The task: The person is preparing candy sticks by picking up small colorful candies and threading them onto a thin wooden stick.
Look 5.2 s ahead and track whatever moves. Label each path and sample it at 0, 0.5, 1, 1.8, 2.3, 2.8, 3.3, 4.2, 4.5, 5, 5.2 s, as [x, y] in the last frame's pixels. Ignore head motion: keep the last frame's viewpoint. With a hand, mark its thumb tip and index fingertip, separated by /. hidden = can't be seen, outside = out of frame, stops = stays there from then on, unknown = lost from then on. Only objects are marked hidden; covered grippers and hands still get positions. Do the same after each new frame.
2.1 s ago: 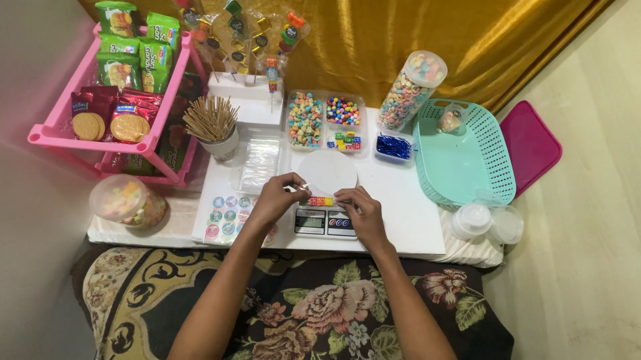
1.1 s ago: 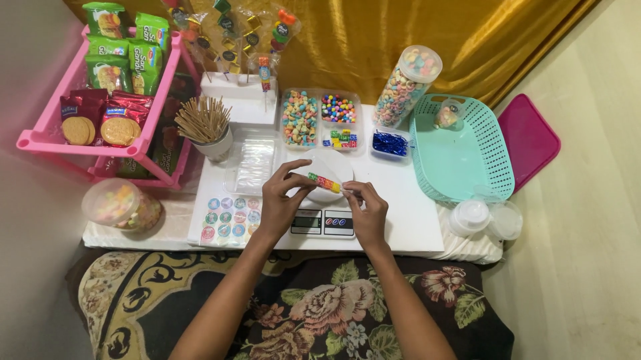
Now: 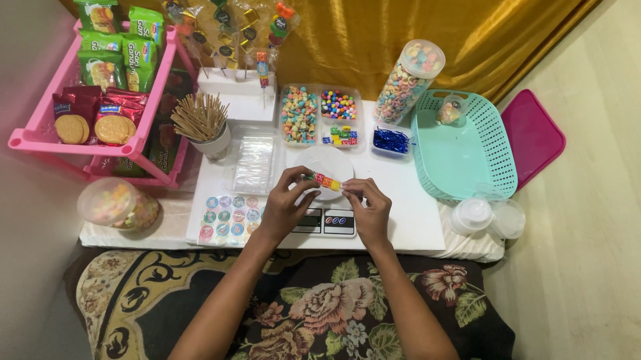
dice candy stick in clear wrapper: [325, 181] [322, 182] [325, 184] [329, 179] [325, 183] [325, 183] [326, 183] [319, 195] [323, 183] stops
left hand: [318, 189]/[316, 187] [315, 190]/[318, 189] [312, 188]/[317, 189] [316, 180]/[308, 165] [316, 188]/[317, 176] [315, 187]/[317, 176] [316, 187]/[318, 177] [326, 205]/[326, 192] [321, 197]/[326, 189] [318, 192]/[322, 191] [318, 192]/[324, 192]

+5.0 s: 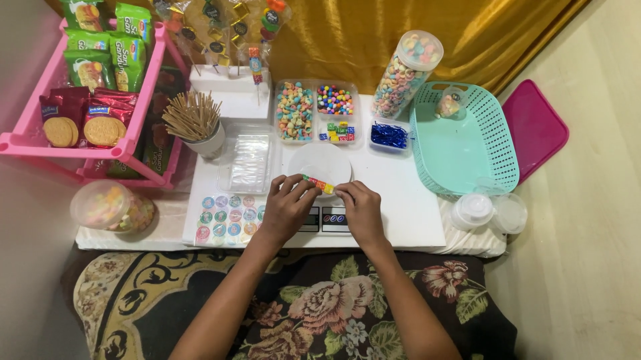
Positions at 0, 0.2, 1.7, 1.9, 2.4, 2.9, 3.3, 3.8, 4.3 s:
dice candy stick in clear wrapper: [319, 184] [321, 185] [319, 192] [316, 191] [327, 175] [317, 179] [337, 166] [333, 162] [339, 163]
left hand: [316, 190]/[319, 189] [316, 190]/[322, 191] [319, 193]/[319, 195] [317, 194]/[316, 197] [315, 183]/[309, 183] [324, 187]/[323, 191] [327, 188]/[320, 172] [389, 138]/[392, 136] [404, 132]/[406, 133]
right hand: [338, 190]/[335, 192] [339, 190]/[335, 191] [333, 197]/[328, 195] [332, 195]/[328, 194] [347, 186]/[344, 183] [333, 193]/[332, 190] [350, 184]/[350, 179] [355, 184]/[354, 185] [358, 184]/[352, 185]

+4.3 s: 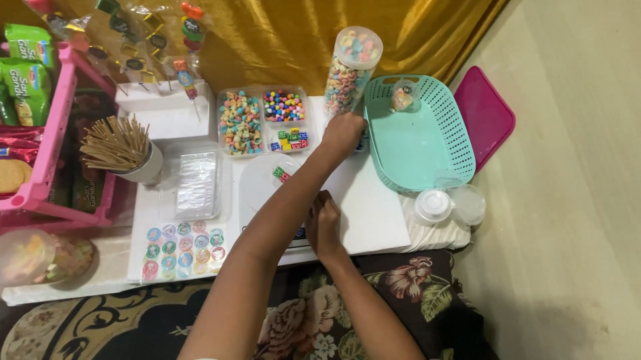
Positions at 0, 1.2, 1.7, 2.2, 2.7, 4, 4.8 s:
dice candy stick in clear wrapper: [283, 176] [260, 191] [268, 187] [257, 200] [255, 204] [257, 205] [239, 270]
blue twist tie: hidden hidden hidden [281, 203] [282, 207] [276, 220] [257, 250]
left hand: [356, 132]/[359, 132] [252, 204]/[253, 203] [264, 204]/[265, 204] [272, 213]/[275, 213] [277, 218]/[276, 208] [270, 226]/[273, 231] [253, 249]/[245, 254]
right hand: [306, 195]/[300, 198] [274, 213]/[269, 209] [282, 209]/[277, 205] [279, 214]/[276, 212] [278, 218]/[272, 212] [285, 215]/[277, 216] [265, 250]/[269, 264]

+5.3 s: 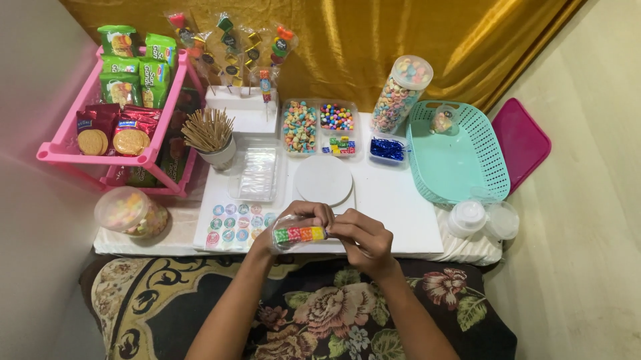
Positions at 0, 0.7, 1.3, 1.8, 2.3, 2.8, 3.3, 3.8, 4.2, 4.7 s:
dice candy stick in clear wrapper: [299, 234] [329, 185] [326, 210] [324, 231] [290, 280] [307, 237] [320, 188] [332, 198] [328, 197] [332, 202]
blue twist tie: [329, 229] [348, 201] hidden hidden [319, 258] [339, 237] [336, 208] [335, 219] [327, 218] [326, 219]
left hand: [325, 221]/[320, 232] [346, 209]/[345, 211] [331, 201]/[332, 206] [331, 220]/[323, 221] [319, 256]/[314, 259] [356, 240]/[348, 236] [319, 199]/[318, 197] [321, 204]/[328, 196] [327, 206]/[323, 201] [326, 208]/[327, 200]
right hand: [330, 226]/[324, 233] [353, 194]/[348, 199] [342, 202]/[337, 207] [336, 219]/[335, 230] [328, 257]/[316, 266] [343, 239]/[340, 244] [337, 206]/[334, 212] [344, 202]/[338, 206] [336, 202]/[331, 201] [336, 206]/[335, 206]

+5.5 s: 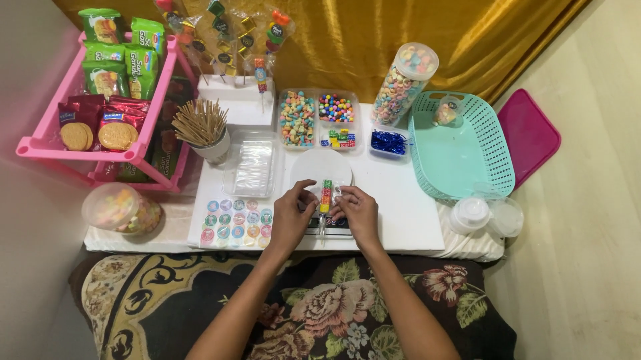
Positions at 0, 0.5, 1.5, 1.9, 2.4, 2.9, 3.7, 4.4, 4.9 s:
dice candy stick in clear wrapper: [325, 197] [325, 186] stops
blue twist tie: [322, 215] [325, 203] stops
left hand: [315, 203]/[316, 193] [311, 197]/[316, 188] [271, 227]/[271, 207] [272, 225]/[271, 210] [268, 222]/[268, 215] [269, 223]/[265, 214] [320, 182]/[321, 175] [325, 176]/[325, 174] [321, 180]/[324, 177]
right hand: [341, 200]/[339, 197] [355, 194]/[352, 188] [361, 191]/[355, 186] stops

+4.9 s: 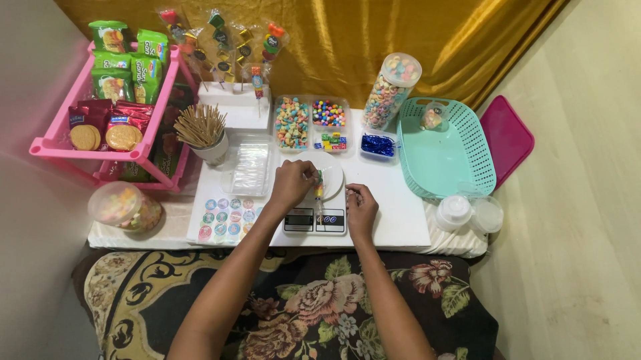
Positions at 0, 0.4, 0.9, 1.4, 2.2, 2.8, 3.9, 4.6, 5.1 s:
dice candy stick in clear wrapper: [319, 186] [319, 186] [319, 186] [319, 186] [319, 186] [318, 184] [297, 158] [242, 68] [237, 75]
round sticker: [317, 177] [317, 179] [317, 181] [317, 181] [317, 181] [318, 181] [296, 153] [241, 60] [236, 67]
left hand: [312, 182]/[315, 179] [314, 184]/[314, 179] [315, 186]/[314, 176] [314, 184]/[319, 182] [311, 186]/[317, 185] [310, 184]/[314, 176] [302, 180]/[295, 171] [248, 98]/[236, 89] [238, 101]/[226, 85]

